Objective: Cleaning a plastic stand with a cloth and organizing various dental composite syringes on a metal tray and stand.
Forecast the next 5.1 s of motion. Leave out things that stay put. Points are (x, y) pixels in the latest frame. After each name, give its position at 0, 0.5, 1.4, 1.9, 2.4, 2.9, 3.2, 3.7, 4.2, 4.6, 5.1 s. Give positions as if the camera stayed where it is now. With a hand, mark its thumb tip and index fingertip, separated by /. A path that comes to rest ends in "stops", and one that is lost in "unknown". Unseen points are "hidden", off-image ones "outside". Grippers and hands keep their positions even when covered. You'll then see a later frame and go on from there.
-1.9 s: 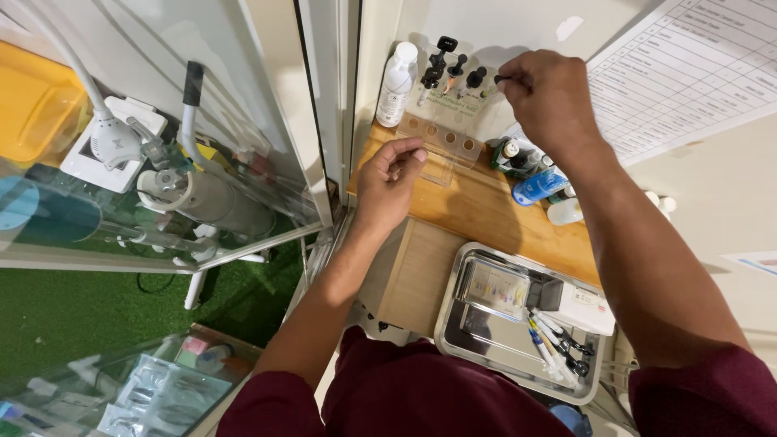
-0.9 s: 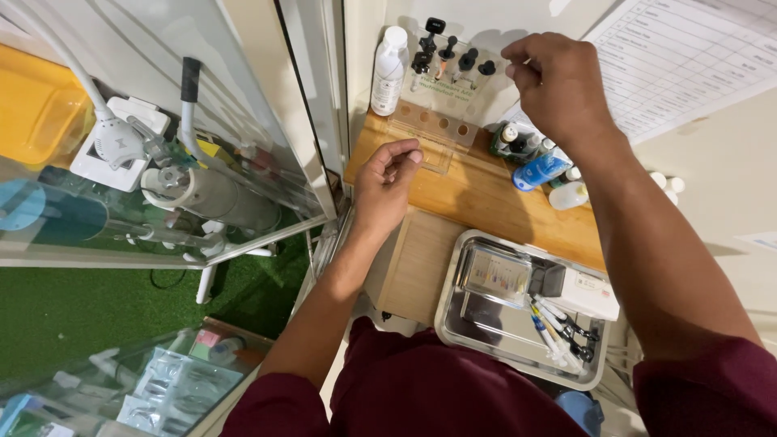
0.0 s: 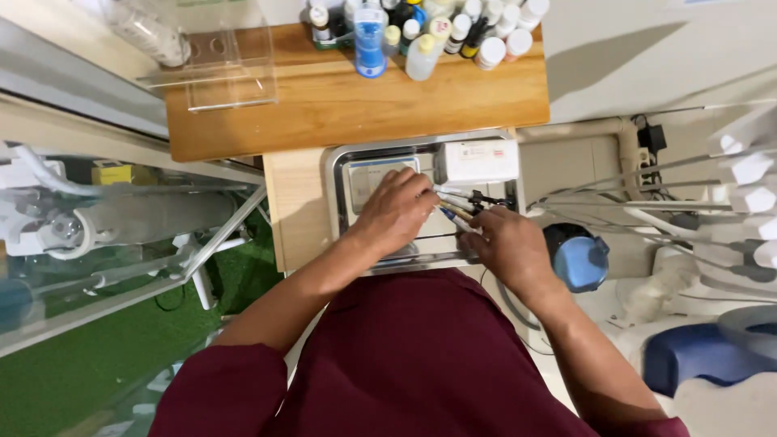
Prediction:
white Any-Etch syringe with blue cap: (460, 222) (450, 223) (437, 178) (441, 181) stops
left hand: (431, 211)/(435, 205) (439, 232)/(436, 209) (395, 190)/(391, 175) (402, 194)/(397, 172) (404, 193)/(401, 174) (405, 194)/(401, 176) stops
right hand: (466, 236)/(474, 228) (457, 237)/(462, 220) (465, 184)/(466, 165) (469, 187)/(469, 166) (469, 188)/(471, 165) (468, 193)/(466, 169) (469, 190)/(468, 178) (462, 200)/(465, 170) (468, 189)/(468, 177) (470, 190)/(471, 172) (462, 200)/(468, 167)

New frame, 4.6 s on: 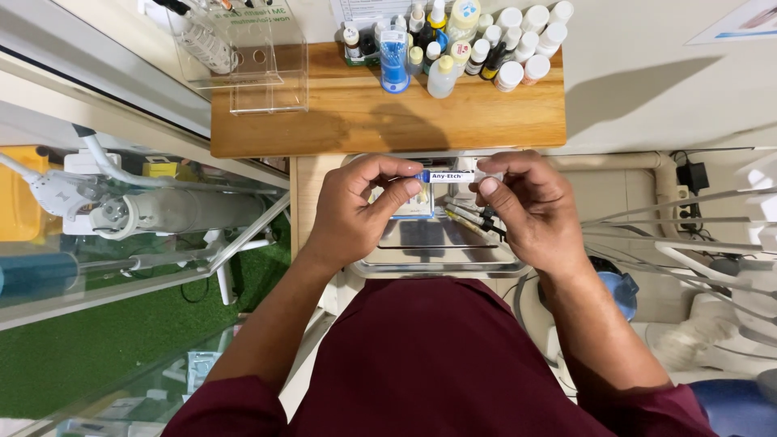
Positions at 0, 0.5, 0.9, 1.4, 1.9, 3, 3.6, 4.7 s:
white Any-Etch syringe with blue cap: (456, 177) (458, 177) (457, 177) (458, 178) (457, 181) (454, 177) (452, 180) outside
left hand: (416, 188)/(416, 173) (416, 188)/(416, 173) (417, 189)/(417, 174) (417, 190)/(417, 176) (416, 190)/(416, 176) (412, 189)/(414, 175) (411, 189)/(411, 177) (254, 150)/(253, 130)
right hand: (484, 186)/(486, 169) (475, 195)/(483, 163) (475, 194)/(480, 163) (477, 193)/(479, 167) (478, 189)/(478, 178) (471, 192)/(473, 166) (475, 180)/(475, 185) outside

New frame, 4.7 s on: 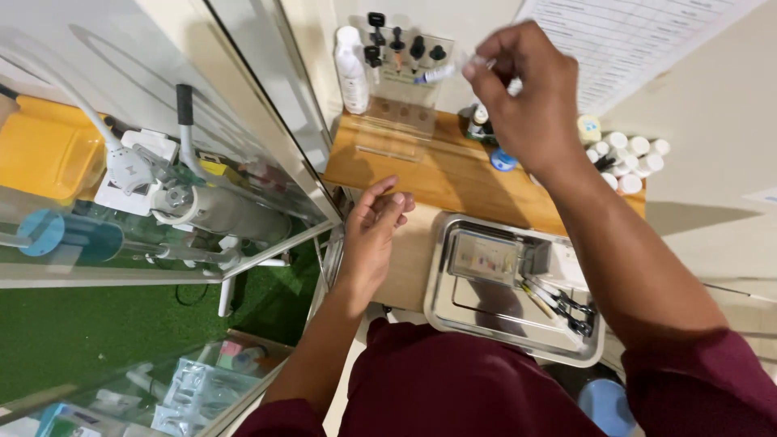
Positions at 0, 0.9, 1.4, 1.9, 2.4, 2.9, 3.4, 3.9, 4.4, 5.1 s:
white Any-Etch syringe with blue cap: (447, 70) (403, 60) (401, 67) (400, 73) (400, 73) (400, 73) hidden hidden hidden hidden
white A2 composite syringe with black plunger: (560, 297) (560, 297) (560, 297) (560, 297) (560, 297) (560, 297) (567, 304) (592, 299) (579, 271) (573, 268)
left hand: (401, 199)/(398, 180) (378, 197)/(378, 182) (375, 198)/(376, 184) (384, 201)/(384, 187) (468, 228)/(468, 213) (550, 269)/(547, 255) (528, 265)/(525, 250) (551, 289)/(554, 279) (542, 264)/(545, 250) (531, 263)/(537, 247)
right hand: (470, 64)/(490, 58) (407, 62)/(405, 51) (408, 68)/(406, 54) (441, 83)/(442, 69) (613, 243)/(625, 241) (600, 327)/(603, 320) (593, 325)/(593, 316) (638, 318)/(647, 308) (630, 291)/(631, 280) (626, 294)/(628, 273)

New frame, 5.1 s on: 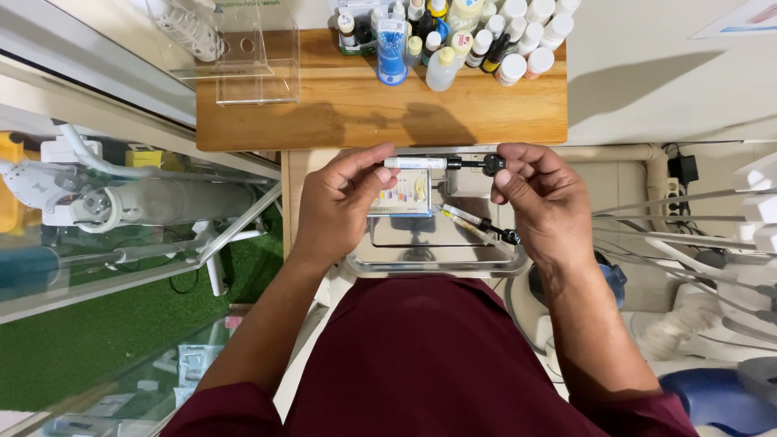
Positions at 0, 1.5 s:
white A2 composite syringe with black plunger: (444, 163) (443, 198)
left hand: (386, 172)/(392, 151) (442, 254)/(439, 236)
right hand: (503, 175)/(503, 151) (461, 168)/(474, 142)

